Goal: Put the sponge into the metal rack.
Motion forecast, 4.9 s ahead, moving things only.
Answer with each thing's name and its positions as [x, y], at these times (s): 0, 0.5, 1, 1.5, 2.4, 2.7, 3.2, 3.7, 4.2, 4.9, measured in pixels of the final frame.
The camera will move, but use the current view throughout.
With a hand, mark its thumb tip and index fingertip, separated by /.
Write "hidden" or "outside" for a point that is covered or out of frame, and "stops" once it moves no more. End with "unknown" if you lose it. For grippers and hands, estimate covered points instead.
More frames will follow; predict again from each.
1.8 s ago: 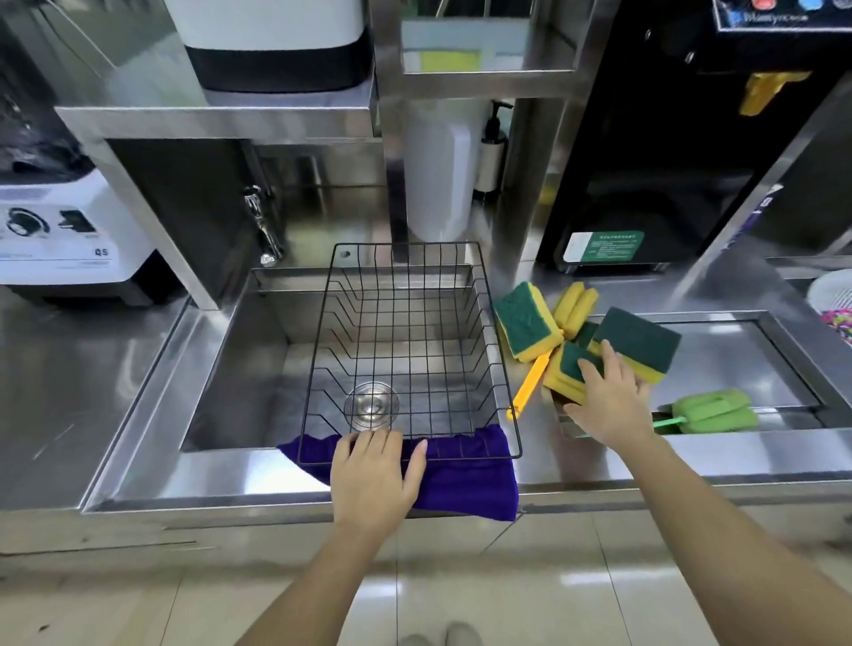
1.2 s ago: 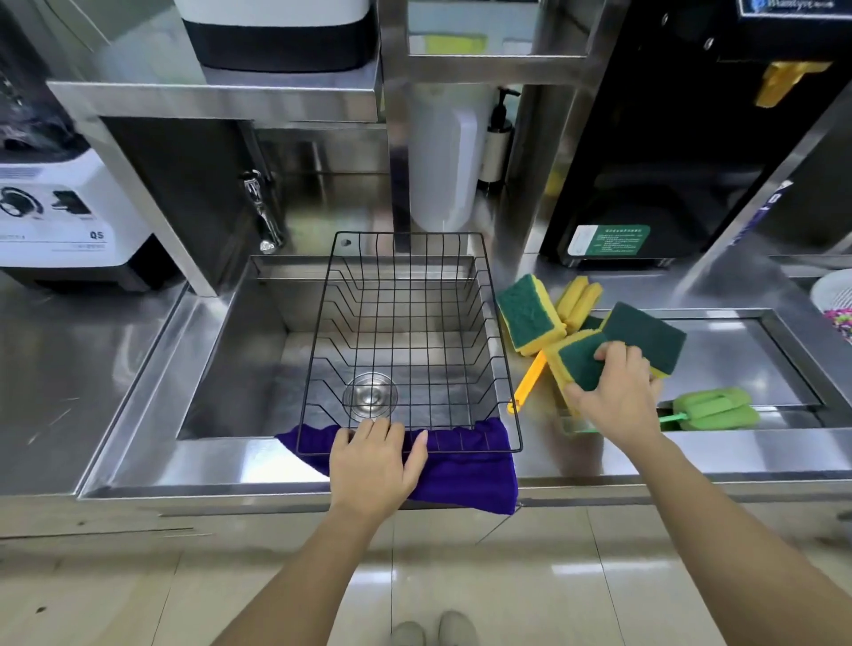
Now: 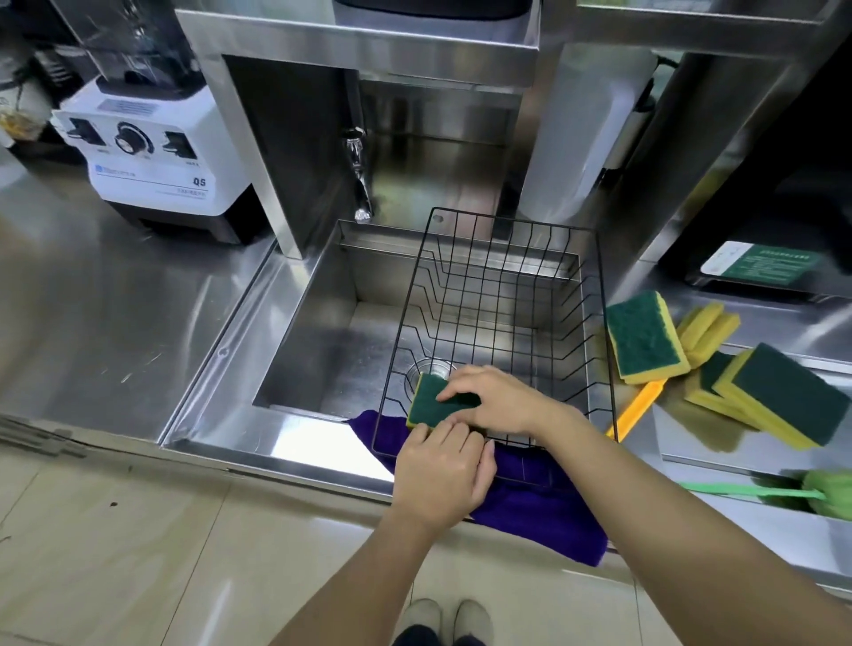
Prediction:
green and yellow sponge: [646, 337] [646, 337] [646, 312] [498, 321] [460, 357] stops
dark green and yellow sponge: [781, 394] [781, 394] [781, 394] [781, 394] [781, 394] [781, 394] [765, 384] [704, 290] [505, 302] [468, 283]
left hand: [484, 433]/[466, 445] [484, 430]/[464, 450] [484, 430]/[464, 450] [484, 433]/[467, 449] [480, 432]/[463, 447] [482, 434]/[467, 425] [576, 467]/[541, 465] [528, 426]/[489, 432] [492, 427]/[464, 438] [486, 428]/[464, 444]
right hand: [446, 413]/[432, 391] [602, 308]/[618, 289] [642, 310]/[679, 302] [522, 312]/[527, 300] [489, 342]/[502, 331] [624, 312]/[622, 301] [776, 428]/[814, 359] [675, 317]/[730, 294] [505, 340]/[522, 295] [482, 313]/[475, 263]

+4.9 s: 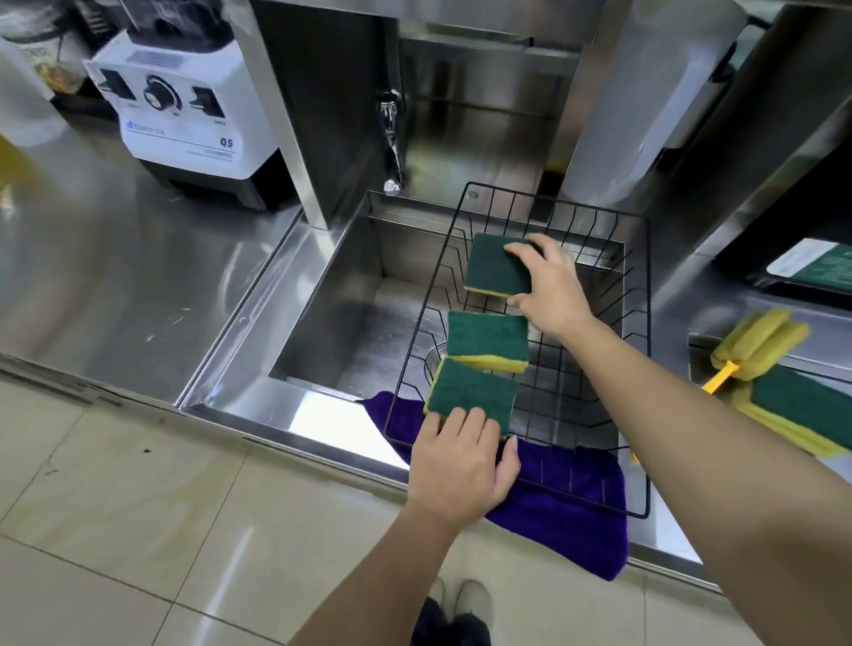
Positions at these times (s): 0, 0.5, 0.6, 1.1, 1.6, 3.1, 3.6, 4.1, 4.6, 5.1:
dark green and yellow sponge: [499, 266] [493, 299] stops
green and yellow sponge: [799, 409] [799, 409] [799, 409] [799, 409] [803, 407] [569, 261] [529, 242] [526, 248] [503, 255] [505, 256]
left hand: [505, 424]/[479, 438] [505, 427]/[480, 440] [505, 427]/[481, 440] [508, 426]/[483, 435] [605, 457]/[569, 457] [517, 426]/[489, 436] stops
right hand: [511, 300]/[508, 245] [495, 309]/[491, 292] [498, 306]/[492, 290] [649, 306]/[658, 294] [801, 404]/outside [590, 254]/[611, 270] [540, 248]/[564, 249] [541, 258]/[554, 247] [520, 260]/[540, 254] [533, 287]/[543, 265]

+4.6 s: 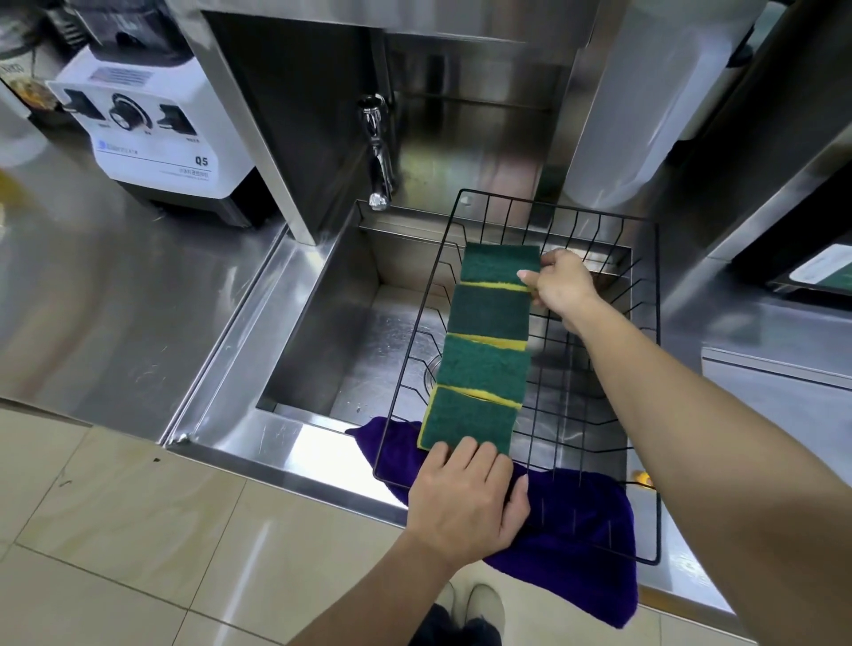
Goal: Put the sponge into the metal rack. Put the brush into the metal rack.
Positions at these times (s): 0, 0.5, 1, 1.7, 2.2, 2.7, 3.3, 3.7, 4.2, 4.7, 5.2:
yellow sponge brush with orange handle: [644, 480] [644, 480] [644, 480] [809, 535] [801, 441] [819, 467] [639, 337] [546, 363] stops
left hand: [519, 462]/[490, 472] [515, 461]/[487, 472] [515, 461]/[487, 470] [566, 492]/[526, 488] [563, 488]/[530, 489] [568, 489]/[532, 490] [565, 489]/[533, 490] [564, 491]/[535, 493] [560, 486]/[531, 491] [622, 510]/[573, 500] [620, 506]/[574, 501]
right hand: [518, 271]/[541, 262] [533, 303]/[544, 276] [699, 359]/[693, 355] [786, 515]/[751, 505] [742, 465]/[816, 409] [774, 402]/[772, 432] [631, 309]/[641, 305] [547, 362]/[546, 354] [587, 338]/[578, 338] [841, 489]/[820, 489] outside/[825, 526]

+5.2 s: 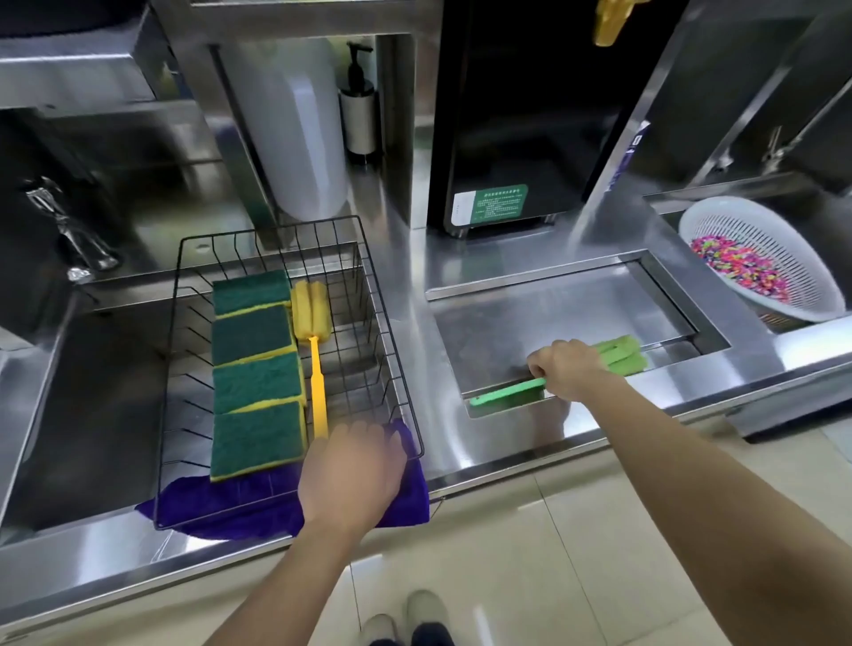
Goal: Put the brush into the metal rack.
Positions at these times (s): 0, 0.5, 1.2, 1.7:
green sponge brush: [562, 378] [515, 284] [381, 237] [337, 346]
left hand: [390, 430]/[369, 448] [389, 431]/[369, 450] [344, 437]/[323, 463] [345, 439]/[326, 457]
right hand: [558, 373]/[538, 374] [512, 268]/[504, 249] [375, 237]/[393, 280] [345, 365]/[351, 379]

